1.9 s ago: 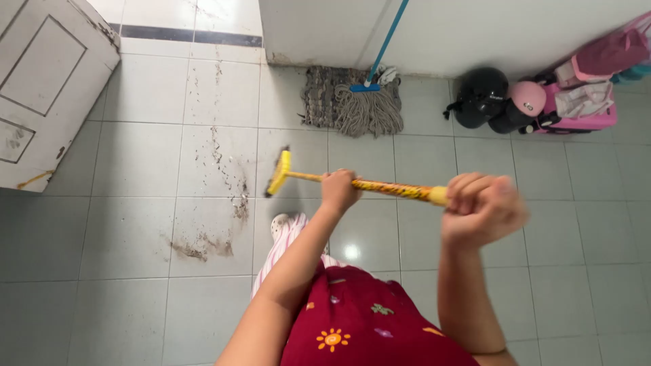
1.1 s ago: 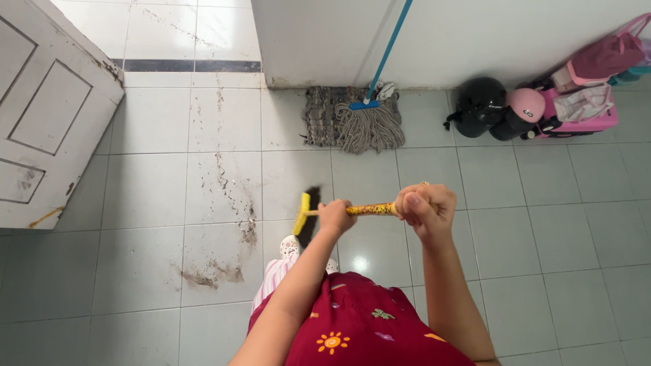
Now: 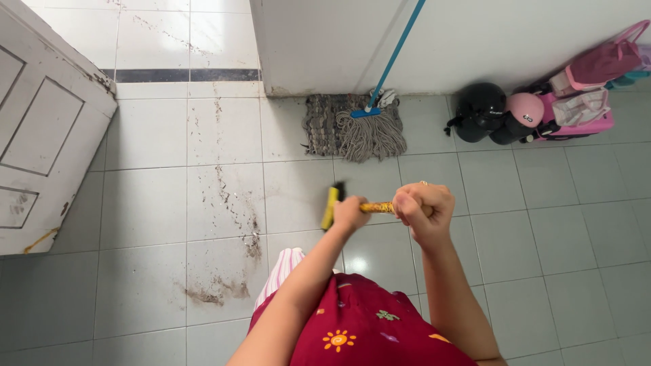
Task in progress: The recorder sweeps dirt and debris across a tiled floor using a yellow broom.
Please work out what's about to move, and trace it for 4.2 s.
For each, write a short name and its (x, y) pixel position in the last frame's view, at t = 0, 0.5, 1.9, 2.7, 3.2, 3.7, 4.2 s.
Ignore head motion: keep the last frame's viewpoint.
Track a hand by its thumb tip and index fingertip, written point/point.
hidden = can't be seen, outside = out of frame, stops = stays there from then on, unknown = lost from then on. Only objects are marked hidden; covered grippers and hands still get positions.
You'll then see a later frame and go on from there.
yellow broom with patterned handle: (370, 207) (352, 182) (366, 179) (306, 149) (284, 131) (276, 275) (260, 241)
left hand: (368, 213)/(367, 207) (349, 183)/(346, 185) (363, 185)/(364, 181) (312, 151)/(306, 158) (285, 124)/(289, 145) (275, 271)/(255, 282) (264, 221)/(251, 216)
right hand: (402, 193)/(416, 218) (448, 167)/(459, 186) (452, 154)/(460, 188) (347, 117)/(362, 141) outside/(348, 14) (247, 209)/(267, 205) (264, 229)/(283, 229)

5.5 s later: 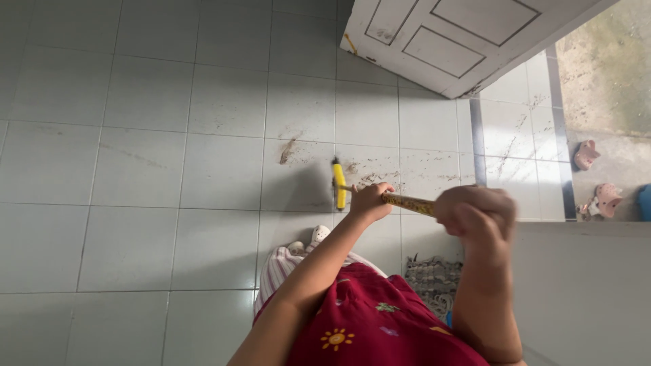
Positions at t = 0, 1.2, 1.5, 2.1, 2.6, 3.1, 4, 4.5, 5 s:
yellow broom with patterned handle: (393, 199) (404, 188) (337, 180) (371, 193) (339, 180) (370, 190) (333, 154) (373, 135) (301, 119)
left hand: (388, 201)/(393, 191) (398, 191)/(400, 187) (331, 185)/(327, 192) (377, 201)/(378, 195) (331, 189)/(330, 193) (361, 199)/(369, 197) (323, 164)/(329, 165) (374, 153)/(379, 147) (299, 137)/(301, 140)
right hand: (467, 208)/(456, 225) (509, 199)/(500, 209) (449, 157)/(449, 184) (379, 194)/(379, 203) (458, 156)/(456, 183) (404, 178)/(399, 191) (392, 126)/(394, 150) (418, 105)/(402, 118) (388, 84)/(377, 96)

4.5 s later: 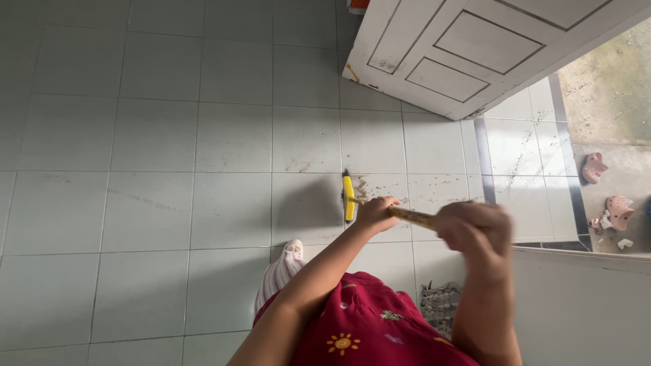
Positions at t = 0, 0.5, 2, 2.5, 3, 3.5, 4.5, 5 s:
yellow broom with patterned handle: (399, 212) (323, 194) (392, 206) (386, 189) (369, 201) (408, 185) (425, 163) (316, 125)
left hand: (395, 212)/(398, 205) (317, 197)/(318, 200) (387, 209)/(387, 204) (370, 194)/(375, 192) (358, 205)/(365, 205) (397, 191)/(400, 190) (414, 170)/(416, 162) (306, 142)/(310, 144)
right hand: (460, 224)/(442, 233) (421, 185)/(408, 192) (425, 206)/(428, 219) (511, 182)/(506, 208) (415, 191)/(416, 208) (519, 179)/(514, 179) (529, 139)/(519, 158) (387, 90)/(397, 110)

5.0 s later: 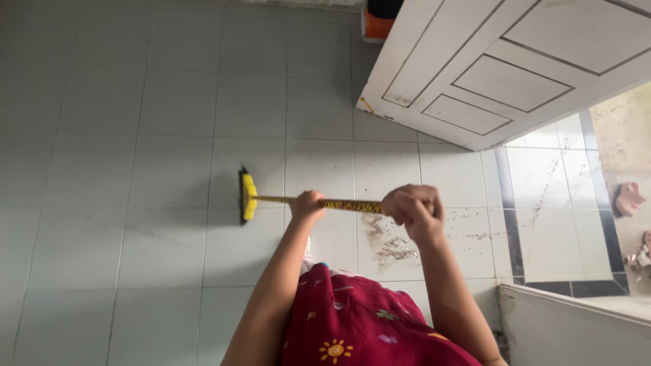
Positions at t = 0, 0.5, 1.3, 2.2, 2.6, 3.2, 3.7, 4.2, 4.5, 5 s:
yellow broom with patterned handle: (330, 203) (375, 200) (355, 184) (351, 164) (399, 182) (378, 164) (397, 185) (405, 161) (365, 170) (413, 155)
left hand: (319, 205)/(323, 207) (383, 208)/(383, 208) (354, 193)/(358, 194) (338, 178)/(342, 180) (389, 198)/(395, 198) (366, 171)/(368, 173) (390, 191)/(391, 193) (397, 163)/(393, 153) (355, 177)/(356, 174) (408, 171)/(411, 172)
right hand: (405, 197)/(416, 218) (384, 195)/(382, 206) (396, 178)/(391, 190) (441, 135)/(452, 161) (427, 165)/(426, 176) (487, 125)/(493, 153) (427, 173)/(439, 191) (539, 133)/(539, 164) (445, 143)/(451, 168) (448, 121)/(446, 138)

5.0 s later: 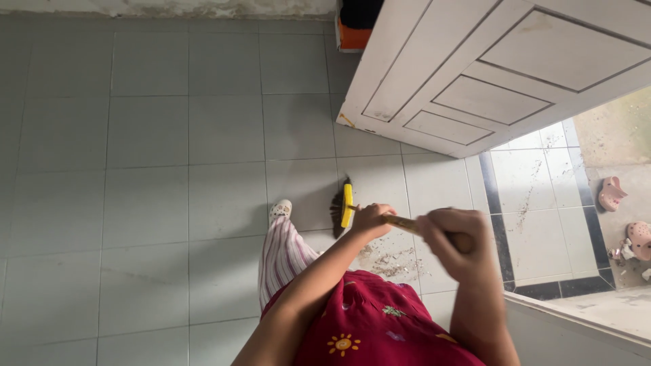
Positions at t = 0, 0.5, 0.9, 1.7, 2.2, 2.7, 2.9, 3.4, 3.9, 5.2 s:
yellow broom with patterned handle: (393, 220) (316, 131) (313, 138) (330, 98) (357, 128) (368, 92) (337, 88) (376, 104) (346, 40) (348, 56)
left hand: (391, 219)/(394, 218) (315, 145)/(319, 144) (321, 159)/(325, 160) (325, 125)/(331, 123) (363, 157)/(364, 156) (366, 123)/(372, 116) (330, 118)/(336, 106) (377, 135)/(381, 139) (342, 86)/(344, 89) (339, 100)/(343, 100)
right hand: (423, 221)/(422, 238) (415, 96)/(413, 132) (324, 104)/(328, 125) (414, 59)/(412, 89) (367, 78)/(373, 98) (468, 32)/(466, 66) (416, 51)/(418, 74) (392, 52)/(392, 71) outside outside/(412, 15)

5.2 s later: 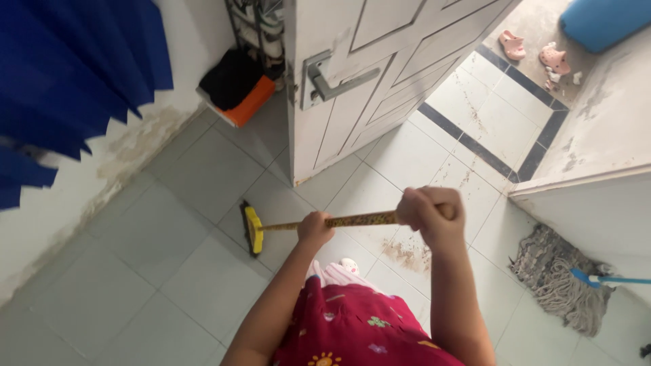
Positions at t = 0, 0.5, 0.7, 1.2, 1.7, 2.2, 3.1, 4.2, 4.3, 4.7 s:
yellow broom with patterned handle: (336, 222) (363, 209) (335, 183) (271, 163) (283, 161) (305, 155) (293, 81) (338, 88) (348, 86) (340, 42)
white paneled door: (376, 66) (376, 66) (376, 66) (421, 1) (440, 48) (473, 104) stops
left hand: (331, 226)/(333, 222) (371, 210)/(371, 206) (346, 190)/(346, 188) (283, 173)/(286, 172) (287, 169)/(287, 163) (305, 170)/(313, 161) (299, 113)/(303, 109) (338, 127)/(346, 124) (350, 126)/(357, 122) (333, 82)/(340, 77)
right hand: (417, 188)/(425, 220) (365, 205)/(393, 228) (372, 125)/(340, 122) (323, 105)/(334, 83) (328, 144)/(337, 131) (348, 112)/(347, 106) (331, 48)/(326, 70) (365, 26)/(353, 39) (373, 27)/(363, 36) outside/(387, 19)

